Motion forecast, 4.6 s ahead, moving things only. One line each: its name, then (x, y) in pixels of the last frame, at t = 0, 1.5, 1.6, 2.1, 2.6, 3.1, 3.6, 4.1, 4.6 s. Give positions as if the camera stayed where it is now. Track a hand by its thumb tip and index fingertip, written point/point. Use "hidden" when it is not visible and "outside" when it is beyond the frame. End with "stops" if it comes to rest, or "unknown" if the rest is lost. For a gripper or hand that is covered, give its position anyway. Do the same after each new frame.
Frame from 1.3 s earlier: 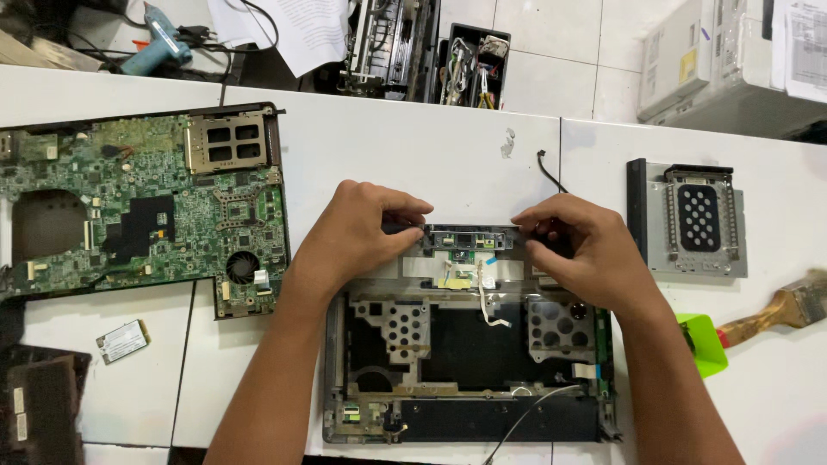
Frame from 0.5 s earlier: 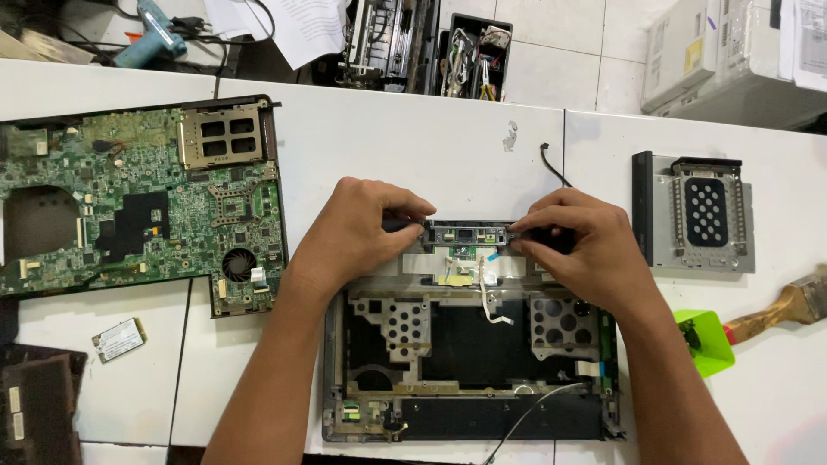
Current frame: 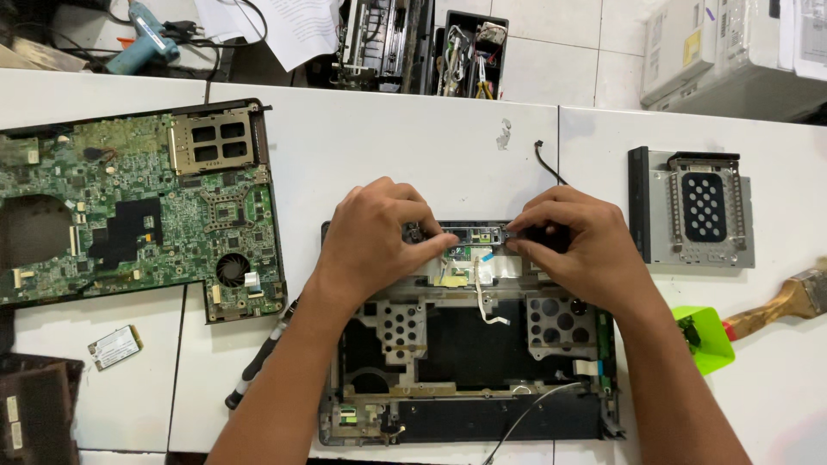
small touchpad button bracket with circuit board: (463, 236) (463, 234) (465, 234) (467, 234) (471, 234) (473, 237) (486, 245) (467, 235) (467, 236)
left hand: (444, 237)/(438, 236) (453, 241)/(459, 239) (454, 242)/(465, 234) (448, 245)/(455, 237) (451, 242)/(460, 238) (452, 244)/(468, 237) (457, 249)/(482, 245) (439, 248)/(469, 238) (438, 249)/(466, 239)
right hand: (514, 244)/(510, 228) (552, 227)/(530, 192) (548, 299)/(512, 248) outside/(527, 451) (546, 276)/(492, 252) (562, 284)/(514, 243) (580, 293)/(524, 247) (649, 319)/(642, 281) (670, 343)/(671, 321)

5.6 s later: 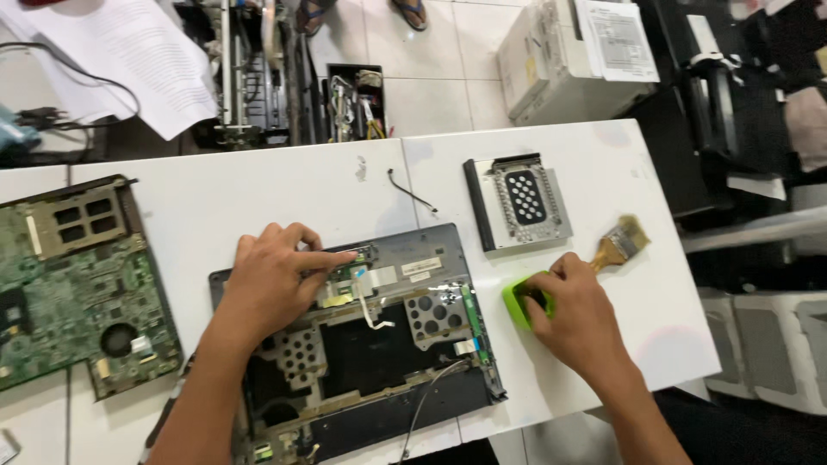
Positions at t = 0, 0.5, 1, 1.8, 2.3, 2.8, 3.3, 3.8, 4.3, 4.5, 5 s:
black and silver precision screwdriver: (172, 402) (172, 402) (172, 402) (172, 402) (172, 402) (172, 402) (172, 402) (172, 402) (198, 362) (133, 421) (528, 235)
small touchpad button bracket with circuit board: (349, 256) (352, 256) (348, 256) (350, 254) (350, 254) (359, 255) (350, 255) (367, 251) (364, 247) (363, 245) (361, 253)
tiny screw: hidden (421, 261) (371, 252) (376, 248) (378, 249) hidden hidden hidden hidden hidden hidden
left hand: (329, 267)/(351, 259) (330, 266)/(354, 257) (329, 267)/(351, 257) (330, 265)/(350, 257) (330, 266)/(350, 256) (342, 263)/(361, 253) (335, 261)/(358, 250) (328, 260)/(367, 241) (340, 250)/(364, 247) (339, 257)/(361, 249) (336, 260)/(363, 249)
right hand: (530, 303)/(529, 293) (424, 264)/(416, 260) (383, 257)/(377, 250) (388, 250)/(377, 245) (389, 256)/(377, 243) (584, 211)/(576, 194) (491, 352)/(491, 321) (404, 381)/(401, 365) (161, 443)/(147, 424) outside (565, 169)/(530, 188)

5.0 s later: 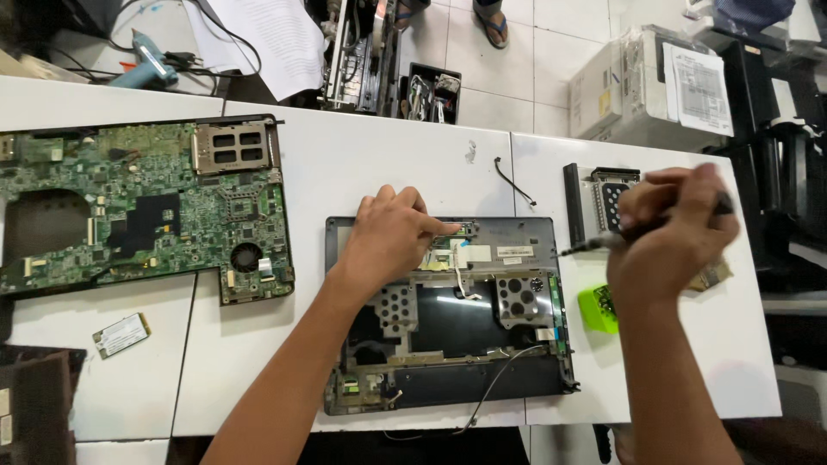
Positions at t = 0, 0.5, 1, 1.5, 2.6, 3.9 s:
black and silver precision screwdriver: (642, 230) (588, 238) (496, 227) (500, 226) (496, 225) (492, 228)
right hand: (707, 168)/(661, 184) (573, 222)/(568, 242) (501, 235)/(493, 222) (490, 236)/(487, 229) (482, 239)/(475, 227) (484, 234)/(474, 225)

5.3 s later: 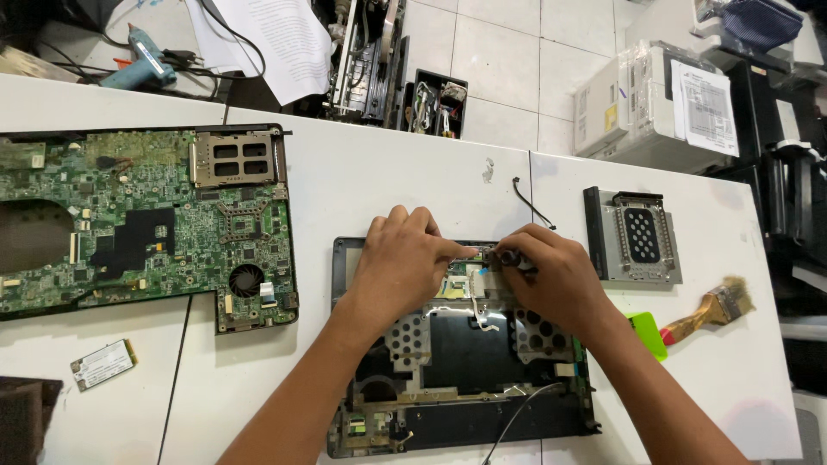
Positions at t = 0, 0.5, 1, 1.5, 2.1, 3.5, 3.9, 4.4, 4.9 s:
black and silver precision screwdriver: (504, 257) (499, 256) (500, 258) (500, 262) (506, 273) (535, 275) (648, 268) (596, 251) (574, 250)
right hand: (504, 261)/(499, 248) (499, 261)/(499, 249) (500, 263)/(499, 250) (503, 268)/(500, 254) (507, 271)/(501, 258) (517, 258)/(513, 242) (649, 230)/(621, 249) (578, 251)/(580, 240) (559, 251)/(561, 246)

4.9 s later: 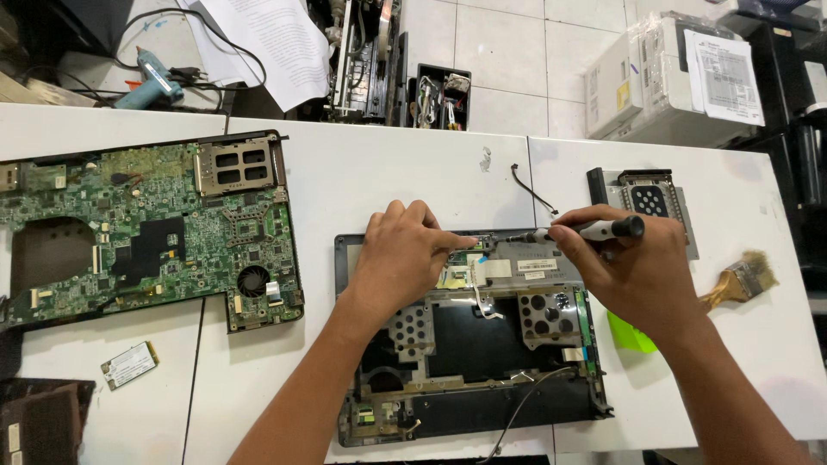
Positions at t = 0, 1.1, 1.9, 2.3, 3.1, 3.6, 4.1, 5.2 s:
black and silver precision screwdriver: (571, 232) (577, 231) (614, 236) (606, 239) (596, 253) (585, 234) stops
left hand: (448, 248)/(473, 237) (447, 247)/(472, 239) (496, 260)/(496, 244) (492, 258)/(493, 248) (480, 257)/(479, 234) (462, 242)/(460, 238) stops
right hand: (555, 234)/(558, 229) (559, 231)/(561, 228) (612, 223)/(605, 224) (603, 229)/(596, 227) (587, 249)/(584, 242) (573, 234)/(574, 228) (566, 232)/(567, 228) (571, 226)/(574, 225)

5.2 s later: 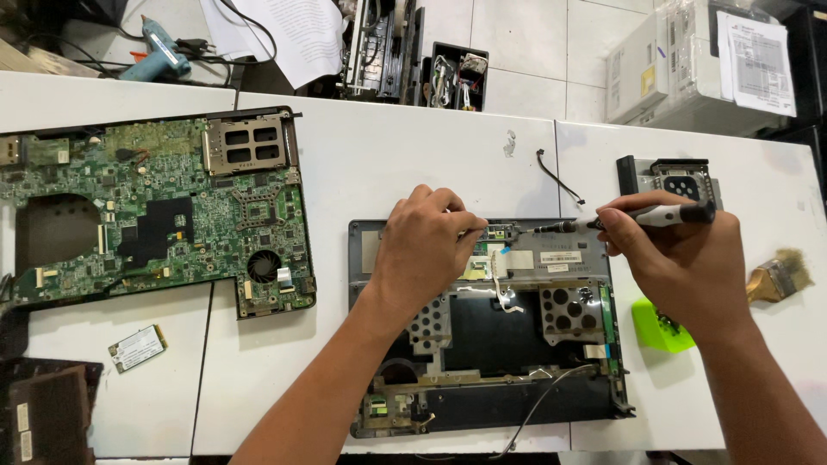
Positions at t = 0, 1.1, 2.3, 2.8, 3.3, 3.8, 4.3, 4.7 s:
black and silver precision screwdriver: (614, 221) (613, 217) (594, 213) (593, 199) (594, 220) (586, 218) (579, 212) (583, 218)
right hand: (603, 218)/(606, 216) (608, 208)/(608, 210) (567, 208)/(567, 217) (583, 207)/(583, 199) (599, 208)/(604, 221) (578, 213)/(569, 210) (576, 223)/(560, 211) (575, 224)/(589, 207)

